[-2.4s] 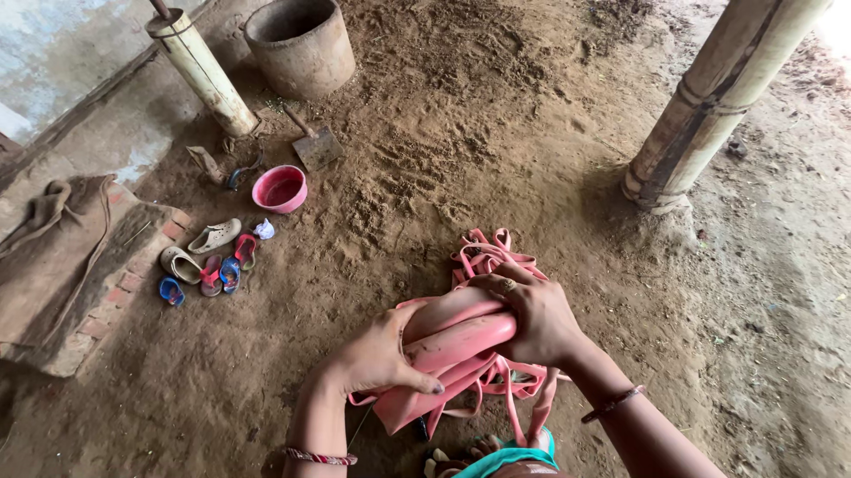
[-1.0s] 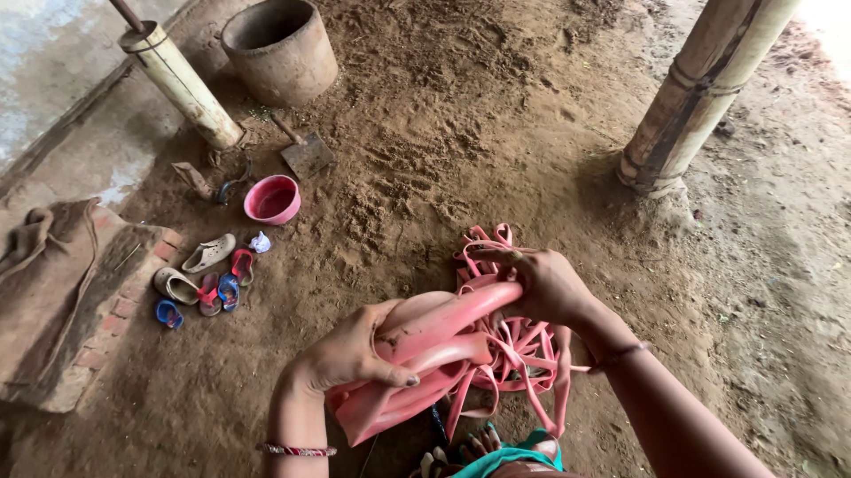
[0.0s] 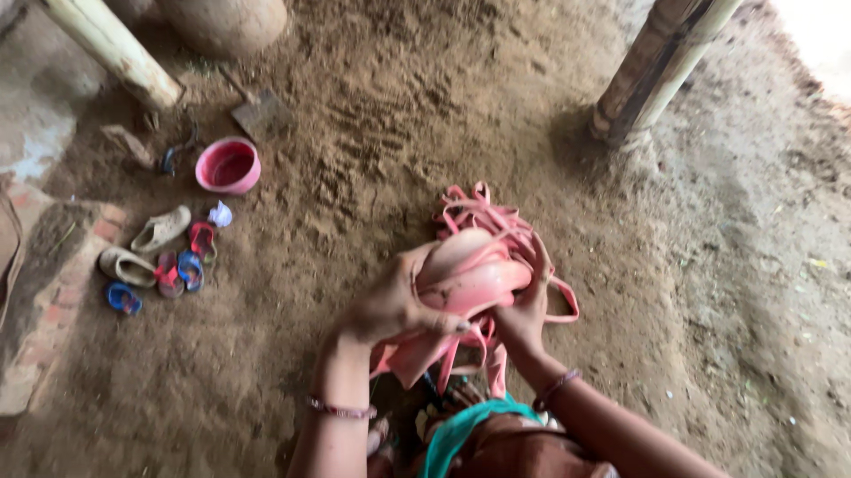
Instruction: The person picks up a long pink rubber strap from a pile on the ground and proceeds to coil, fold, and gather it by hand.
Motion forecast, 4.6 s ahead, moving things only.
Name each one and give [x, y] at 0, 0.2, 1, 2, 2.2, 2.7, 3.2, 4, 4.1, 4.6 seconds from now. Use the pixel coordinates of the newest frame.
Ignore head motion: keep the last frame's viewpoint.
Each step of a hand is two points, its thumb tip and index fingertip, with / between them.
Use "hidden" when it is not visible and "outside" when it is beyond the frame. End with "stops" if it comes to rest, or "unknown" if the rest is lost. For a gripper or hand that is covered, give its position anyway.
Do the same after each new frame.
long pink rubber strap: [476, 284] [475, 289] [482, 287] [470, 284] [454, 284] [451, 296] [455, 300] [486, 285] [487, 284] [487, 295]
left hand: [463, 330]/[476, 249] [460, 337]/[479, 255] [446, 299]/[463, 233] [428, 271]/[404, 229] [406, 277]/[373, 245] [407, 297]/[372, 249] [408, 308]/[376, 253] [473, 292]/[443, 248] [470, 292]/[442, 249] [490, 366]/[450, 251]
right hand: [479, 284]/[531, 235] [485, 286]/[508, 251] [500, 280]/[493, 234] [490, 293]/[499, 236] [499, 281]/[505, 238] [489, 272]/[490, 241] [485, 344]/[496, 234] [490, 282]/[515, 243] [492, 279]/[514, 242] [507, 267]/[513, 226]

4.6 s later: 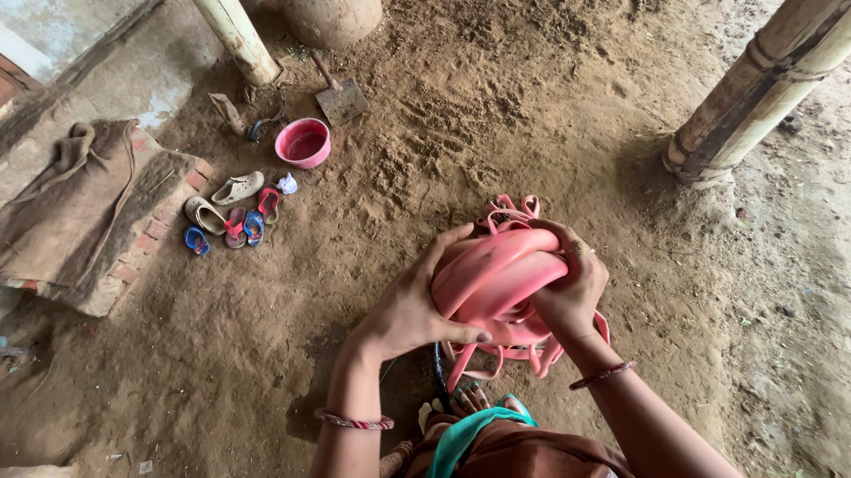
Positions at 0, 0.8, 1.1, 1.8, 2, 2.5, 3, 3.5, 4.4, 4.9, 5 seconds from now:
long pink rubber strap: [499, 281] [482, 300] [485, 293] [495, 286] [497, 287] [490, 290] [478, 287] [474, 297] [466, 314] [457, 315] [457, 316]
left hand: [486, 344]/[468, 230] [487, 333]/[462, 264] [483, 320]/[464, 260] [489, 316]/[482, 248] [474, 326]/[469, 250] [476, 340]/[456, 262] [474, 324]/[452, 248] [461, 325]/[457, 264] [452, 314]/[472, 270] [455, 298]/[469, 266] [455, 302]/[468, 267]
right hand: [526, 263]/[538, 224] [486, 296]/[480, 248] [480, 313]/[513, 231] [502, 293]/[548, 241] [513, 271]/[544, 234] [526, 239]/[522, 211] [496, 260]/[478, 218] [494, 306]/[454, 249] [451, 303]/[425, 255] [451, 288]/[436, 262] [454, 282]/[436, 261]

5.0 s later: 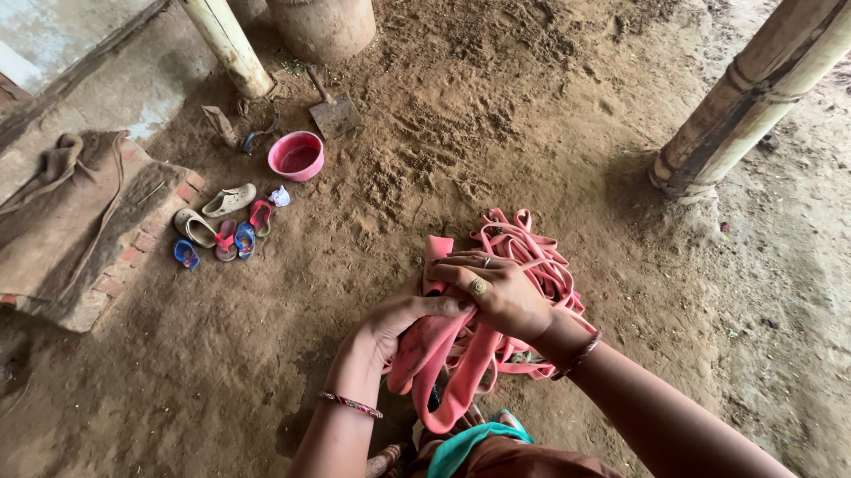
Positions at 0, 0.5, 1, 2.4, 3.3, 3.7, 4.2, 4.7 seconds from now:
long pink rubber strap: [459, 323] [456, 313] [458, 307] [463, 312] [407, 264] [377, 256] [365, 244] [384, 263]
left hand: [457, 309]/[469, 274] [436, 264]/[463, 268] [444, 273]/[459, 265] [424, 270]/[464, 263] [244, 187]/[275, 165] [178, 191]/[201, 170] [219, 207]/[232, 172] [328, 205]/[352, 193]
right hand: [456, 289]/[438, 268] [458, 292]/[441, 245] [459, 296]/[471, 212] [462, 277]/[453, 233] [472, 359]/[481, 345] [493, 342]/[503, 324] [516, 328]/[521, 284] [432, 274]/[425, 242]

